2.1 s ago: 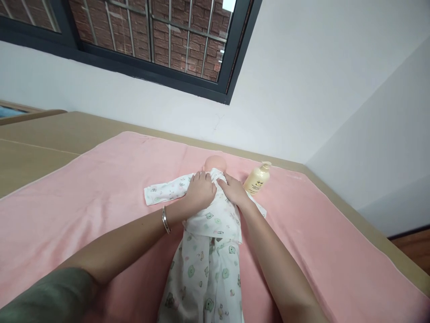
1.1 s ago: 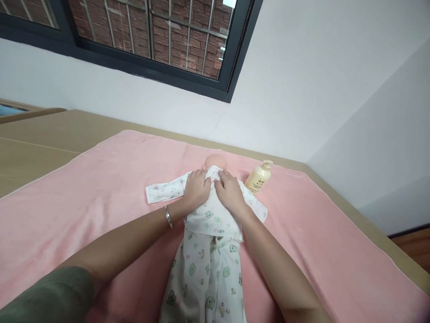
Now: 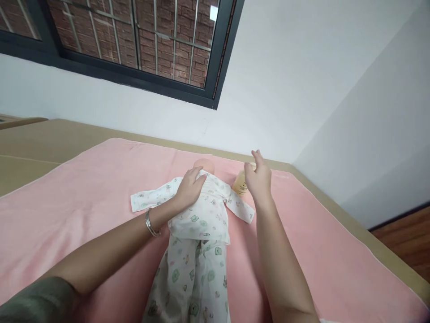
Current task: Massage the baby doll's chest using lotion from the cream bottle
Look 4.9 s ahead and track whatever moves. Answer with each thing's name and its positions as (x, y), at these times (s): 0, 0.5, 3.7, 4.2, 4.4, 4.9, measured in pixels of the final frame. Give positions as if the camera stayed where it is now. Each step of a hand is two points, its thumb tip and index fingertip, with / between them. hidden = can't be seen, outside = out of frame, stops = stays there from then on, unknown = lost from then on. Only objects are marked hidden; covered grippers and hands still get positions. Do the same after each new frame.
left hand: (204, 173)/(205, 167) (230, 153)/(241, 162) unknown
right hand: (248, 163)/(250, 149) (250, 172)/(244, 164) (148, 289)/(221, 169) (131, 312)/(176, 207) (189, 286)/(241, 179) (255, 178)/(275, 136)

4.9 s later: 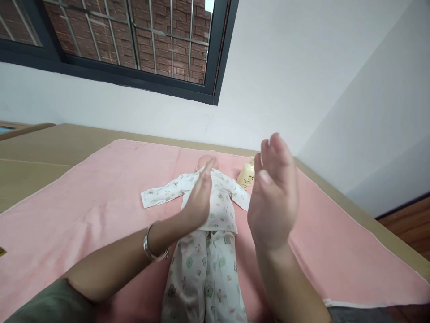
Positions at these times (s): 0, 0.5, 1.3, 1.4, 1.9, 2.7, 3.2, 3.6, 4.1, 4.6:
left hand: (206, 172)/(214, 158) (198, 170)/(202, 168) (201, 173)/(204, 170) (201, 174)/(204, 171) (202, 177)/(203, 171) (205, 178)/(204, 177) stops
right hand: (261, 169)/(278, 129) (207, 180)/(202, 171) (210, 176)/(212, 170) (212, 177)/(215, 171) (211, 177)/(215, 172) (212, 179)/(212, 180) (213, 178)/(214, 179) (212, 176)/(213, 177) (212, 179)/(214, 181) (212, 176)/(213, 176)

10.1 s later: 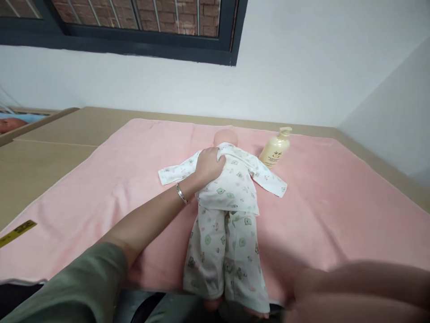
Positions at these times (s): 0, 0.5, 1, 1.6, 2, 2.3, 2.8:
left hand: (222, 154)/(221, 154) (229, 156)/(229, 149) (245, 177)/(245, 163) (243, 156)/(250, 156) (266, 125)/(272, 131) (265, 117)/(274, 125) (228, 129)/(238, 122)

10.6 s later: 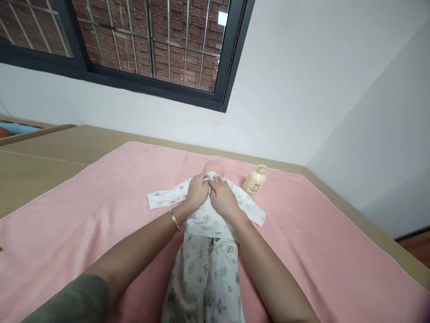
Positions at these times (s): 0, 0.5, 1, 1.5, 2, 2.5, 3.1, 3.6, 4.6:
left hand: (205, 180)/(209, 176) (206, 180)/(210, 177) (210, 182)/(208, 176) (211, 185)/(210, 180) (210, 185)/(210, 180) (213, 188)/(213, 184) (214, 189)/(215, 188) (210, 184)/(210, 182) (211, 184)/(210, 180)
right hand: (213, 187)/(208, 179) (213, 188)/(209, 179) (217, 183)/(223, 175) (217, 184)/(218, 183) (219, 185)/(219, 187) (218, 183)/(218, 182) (220, 181)/(219, 180) (217, 186)/(216, 188) (218, 184)/(217, 183)

